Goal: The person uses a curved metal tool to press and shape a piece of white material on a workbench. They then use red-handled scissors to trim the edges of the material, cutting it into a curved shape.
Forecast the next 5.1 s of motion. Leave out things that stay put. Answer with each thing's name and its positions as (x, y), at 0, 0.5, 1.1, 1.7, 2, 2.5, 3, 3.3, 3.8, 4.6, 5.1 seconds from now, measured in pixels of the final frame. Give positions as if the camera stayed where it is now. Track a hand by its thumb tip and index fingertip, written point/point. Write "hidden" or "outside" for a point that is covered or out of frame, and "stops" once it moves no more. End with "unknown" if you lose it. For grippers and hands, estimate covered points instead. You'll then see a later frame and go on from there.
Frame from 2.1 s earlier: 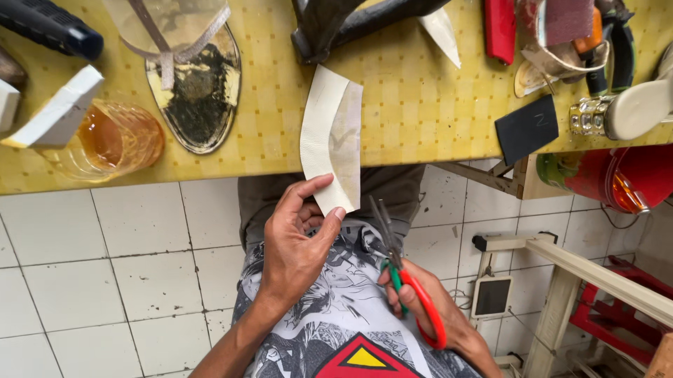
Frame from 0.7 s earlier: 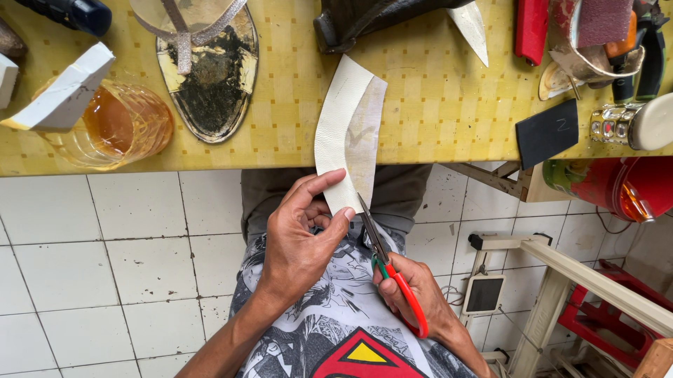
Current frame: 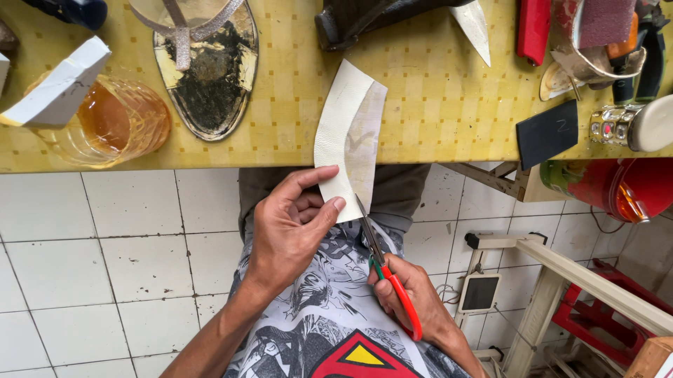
curved white leather piece: (343, 141) (344, 143) (348, 148) (347, 150) (349, 153) (349, 162) (352, 165) (349, 167) (351, 173) (353, 177) (355, 182)
left hand: (342, 202)/(336, 171) (344, 205)/(338, 173) (347, 208)/(343, 177) (348, 210)/(344, 179) (350, 213)/(346, 183) (339, 199)/(338, 175) (347, 202)/(345, 175) (345, 204)/(343, 177) (349, 210)/(345, 182) (355, 215)/(350, 187) (343, 205)/(341, 179)

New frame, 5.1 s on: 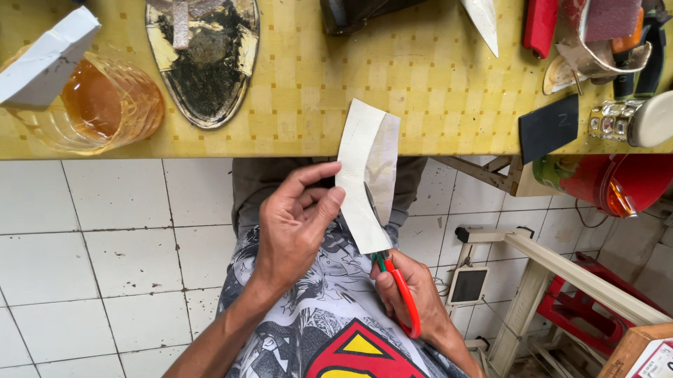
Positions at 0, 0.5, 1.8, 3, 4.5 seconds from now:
curved white leather piece: (357, 175) (359, 185) (357, 192) (361, 202) (363, 216)
left hand: (345, 198)/(343, 172) (359, 199)/(355, 170) (361, 205)/(353, 176) (359, 199)/(354, 172) (360, 197)/(351, 165)

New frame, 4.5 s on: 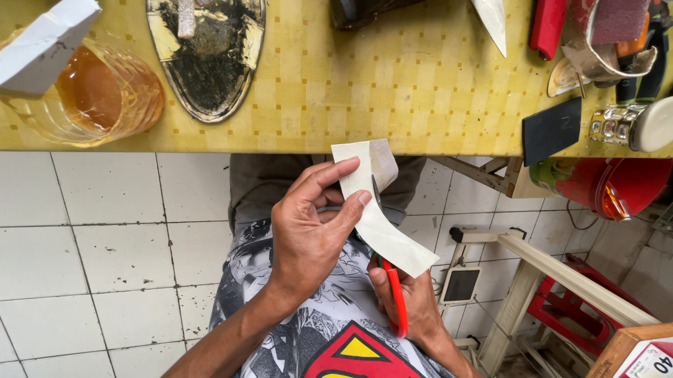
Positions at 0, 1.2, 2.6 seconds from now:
curved white leather piece: (368, 215) (374, 221) (379, 233)
left hand: (365, 196)/(357, 163) (370, 205)/(361, 174) (375, 217)/(367, 184)
right hand: (371, 269)/(373, 284) (374, 261)/(373, 274) (371, 259)/(376, 265)

